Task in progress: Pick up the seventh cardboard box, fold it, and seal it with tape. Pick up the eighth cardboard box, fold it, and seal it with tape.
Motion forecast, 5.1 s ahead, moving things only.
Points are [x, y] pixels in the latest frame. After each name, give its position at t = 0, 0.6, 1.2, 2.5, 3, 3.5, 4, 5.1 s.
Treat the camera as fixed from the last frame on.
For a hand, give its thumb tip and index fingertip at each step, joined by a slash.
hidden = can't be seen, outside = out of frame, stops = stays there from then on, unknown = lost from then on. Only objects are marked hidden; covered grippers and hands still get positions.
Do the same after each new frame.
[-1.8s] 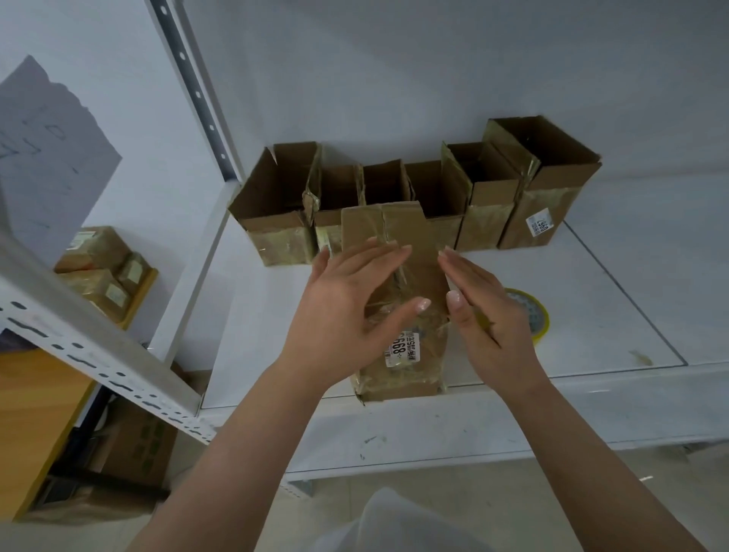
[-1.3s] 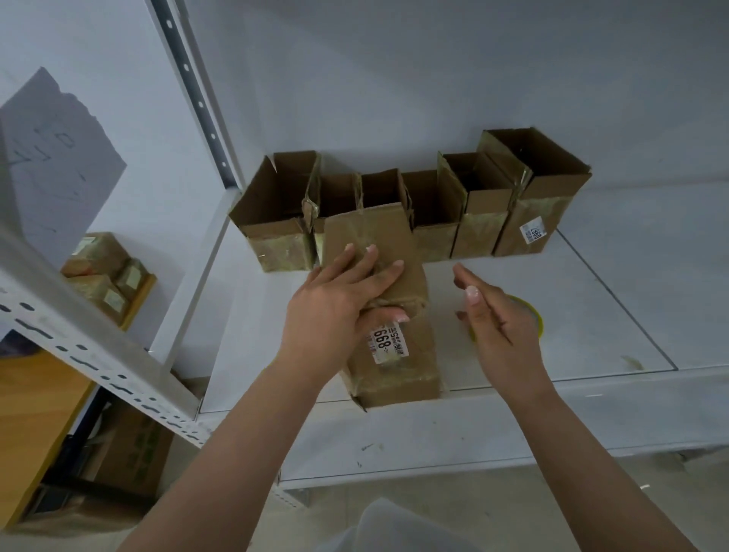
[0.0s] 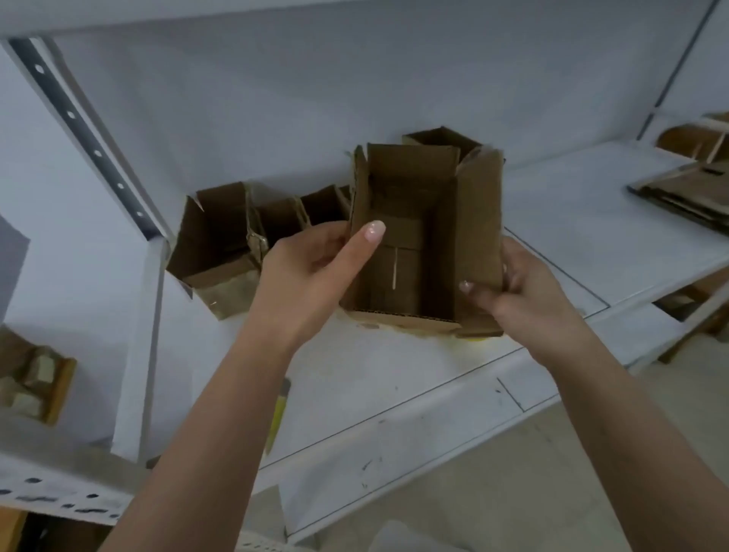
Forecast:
cardboard box with 668 label: [421, 241] [567, 224] [641, 231] [485, 178] [511, 141] [514, 165] stops
cardboard box with white shipping label: [695, 186] [695, 186] [695, 186] [695, 186] [695, 186] [695, 186] [712, 189] [684, 180]
left hand: [379, 223]/[381, 234] [509, 217]/[499, 250] [624, 213]/[613, 244] [466, 174]/[472, 172] [574, 160]/[569, 152] [682, 175]/[676, 165] outside/[715, 187] [702, 160]/[671, 159]
right hand: [460, 284]/[459, 243] [668, 232]/[683, 204] outside [537, 163]/[532, 171] [599, 176]/[597, 171] [698, 189]/[688, 191] outside outside

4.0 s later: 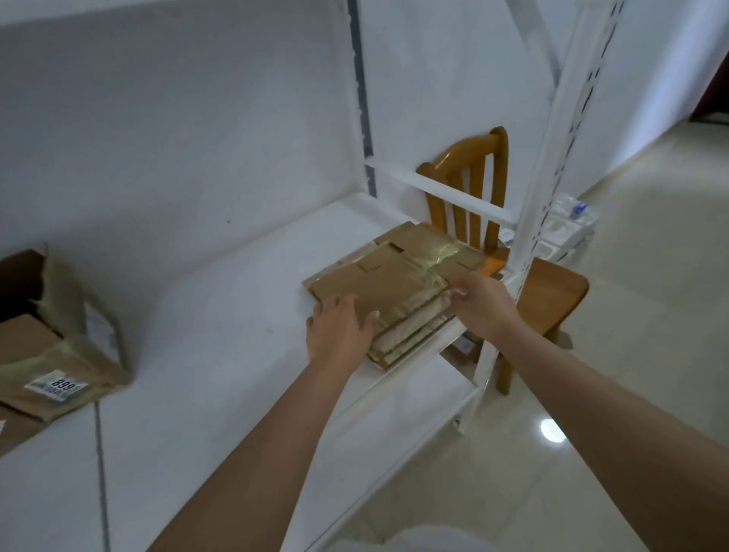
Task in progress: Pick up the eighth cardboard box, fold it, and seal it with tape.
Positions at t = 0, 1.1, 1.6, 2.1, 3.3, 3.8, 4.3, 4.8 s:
cardboard box with white shipping label: [393, 273] [372, 258] [253, 312] outside outside outside outside outside
left hand: [374, 308]/[352, 296] [307, 275]/[283, 272] [103, 350]/[104, 338] outside outside unknown
right hand: [456, 291]/[450, 289] [436, 231]/[460, 227] [336, 256]/[351, 259] outside/[15, 440] outside outside outside outside

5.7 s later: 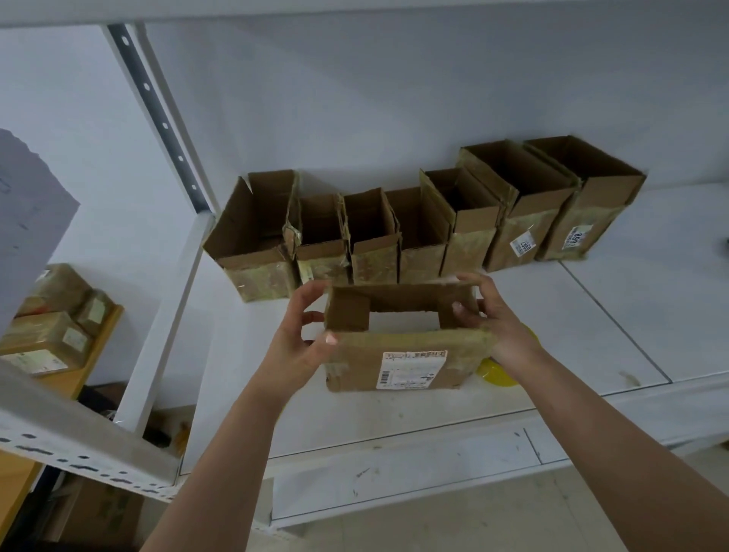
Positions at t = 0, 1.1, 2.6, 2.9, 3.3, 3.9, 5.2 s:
cardboard box with white shipping label: [401, 341] [384, 344] [375, 409] stops
yellow tape roll: [501, 366] [503, 347] [432, 307] [416, 314] [401, 318] [415, 383] [411, 392]
left hand: [344, 325]/[332, 283] [381, 311]/[382, 281] [288, 266]/[319, 264] [273, 304]/[305, 304] [267, 332]/[294, 327] [270, 364]/[299, 357] [301, 382]/[307, 409]
right hand: [449, 302]/[450, 281] [500, 372]/[507, 372] [385, 275]/[391, 283] [378, 278]/[372, 291] [345, 285]/[354, 291] [364, 339]/[373, 347] [361, 348]/[368, 353]

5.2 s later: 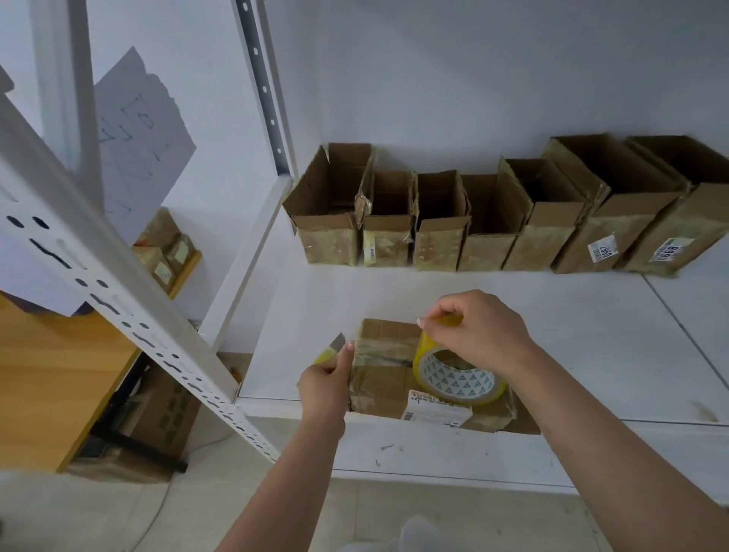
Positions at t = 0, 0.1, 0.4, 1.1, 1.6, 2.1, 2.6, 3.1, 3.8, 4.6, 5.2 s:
cardboard box with white shipping label: [416, 379] [416, 379] [416, 379] [445, 383] [447, 380] [448, 378] [442, 367] [454, 342] [454, 342] [454, 342] [442, 341]
yellow tape roll: [459, 366] [459, 366] [459, 368] [459, 358] [590, 387] [578, 406] [565, 415] [540, 394] [543, 395] [580, 427] [566, 437]
yellow utility knife: [330, 351] [330, 351] [330, 351] [330, 351] [330, 351] [330, 351] [330, 351] [330, 351] [434, 287] [526, 365] [513, 332]
left hand: [352, 340]/[353, 366] [351, 340]/[352, 371] [350, 350]/[351, 379] [435, 345]/[416, 302] [463, 407]/[419, 306] [465, 417]/[431, 316] [463, 403]/[482, 363] [430, 336]/[439, 307] [417, 290]/[423, 310] [510, 355]/[497, 375] [518, 349]/[490, 333]
right hand: [416, 316]/[422, 323] [417, 317]/[421, 323] [418, 315]/[422, 324] [443, 305]/[440, 323] [516, 338]/[575, 347] [512, 363]/[554, 380] [503, 369]/[543, 384] [497, 351]/[523, 369] [502, 342]/[526, 369] [536, 371]/[530, 379] [542, 370]/[535, 374]

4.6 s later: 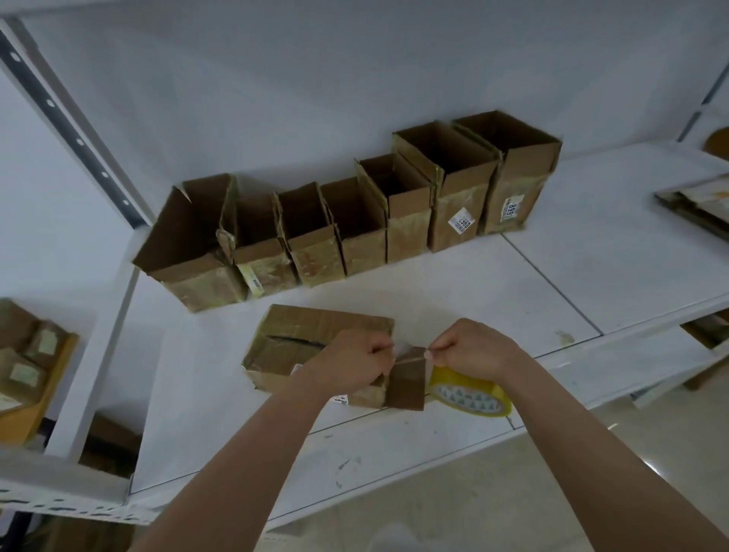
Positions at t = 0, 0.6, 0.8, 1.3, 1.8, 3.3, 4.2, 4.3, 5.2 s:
cardboard box with white shipping label: [322, 353] [324, 357] [322, 357] [307, 360] [295, 356] [295, 356] [304, 343] [304, 345] [312, 342]
yellow tape roll: [469, 390] [462, 403] [480, 398] [445, 373] [407, 383] [406, 363] [408, 370] [415, 364] [445, 372]
yellow utility knife: [401, 355] [386, 325] [387, 325] [329, 370] [344, 329] [257, 415] [326, 333] [327, 332] [359, 345]
left hand: [395, 347]/[386, 371] [403, 337]/[377, 331] [393, 346]/[372, 324] [328, 396]/[350, 349] [380, 321]/[363, 351] [262, 397]/[274, 435] [334, 338]/[342, 358] [332, 336]/[339, 357] [362, 342]/[356, 361]
right hand: [424, 353]/[422, 361] [428, 350]/[426, 354] [449, 348]/[441, 356] [401, 322]/[401, 328] [370, 326]/[359, 338] [350, 354]/[372, 350] [354, 355]/[372, 350] [364, 353]/[375, 353] [395, 335]/[396, 344]

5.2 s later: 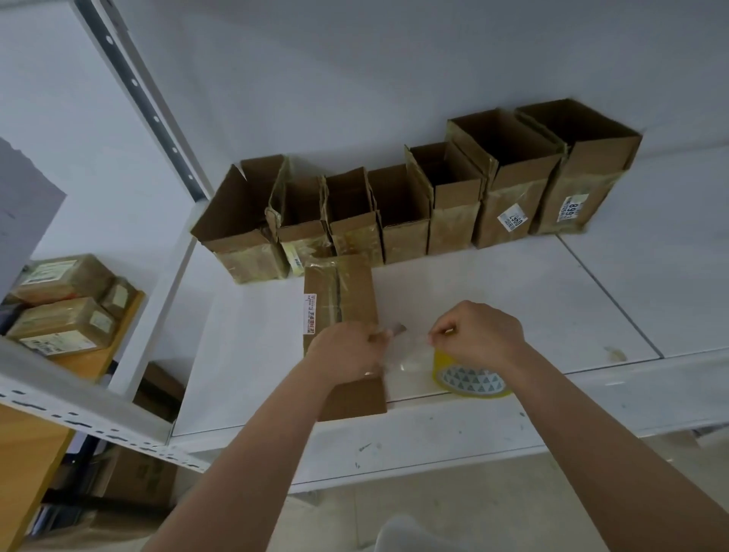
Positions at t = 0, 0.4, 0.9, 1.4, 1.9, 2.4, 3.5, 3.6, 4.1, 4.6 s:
cardboard box with white shipping label: [342, 324] [339, 323] [336, 336] [330, 335] [327, 346] [350, 342] [342, 342] stops
yellow tape roll: [473, 372] [488, 374] [491, 370] [488, 369] [489, 370] [472, 354] [469, 365] [465, 366] [456, 381] [458, 382]
yellow utility knife: [387, 333] [380, 319] [331, 344] [372, 331] [401, 346] [325, 336] [272, 377] [272, 379] [296, 398] [279, 345]
left hand: [391, 331]/[383, 349] [383, 341]/[367, 336] [324, 365]/[338, 329] [367, 343]/[367, 305] [404, 353]/[381, 314] [356, 337]/[351, 342] [298, 365]/[295, 402] [294, 368]/[295, 403] [305, 385]/[320, 422] [279, 348]/[297, 373]
right hand: [426, 328]/[425, 337] [446, 324]/[448, 332] [452, 318]/[456, 330] [455, 315]/[457, 330] [456, 316]/[457, 329] [438, 299]/[437, 306] [401, 335]/[432, 337] [398, 338]/[430, 341] [396, 353]/[425, 354] [396, 354]/[422, 353]

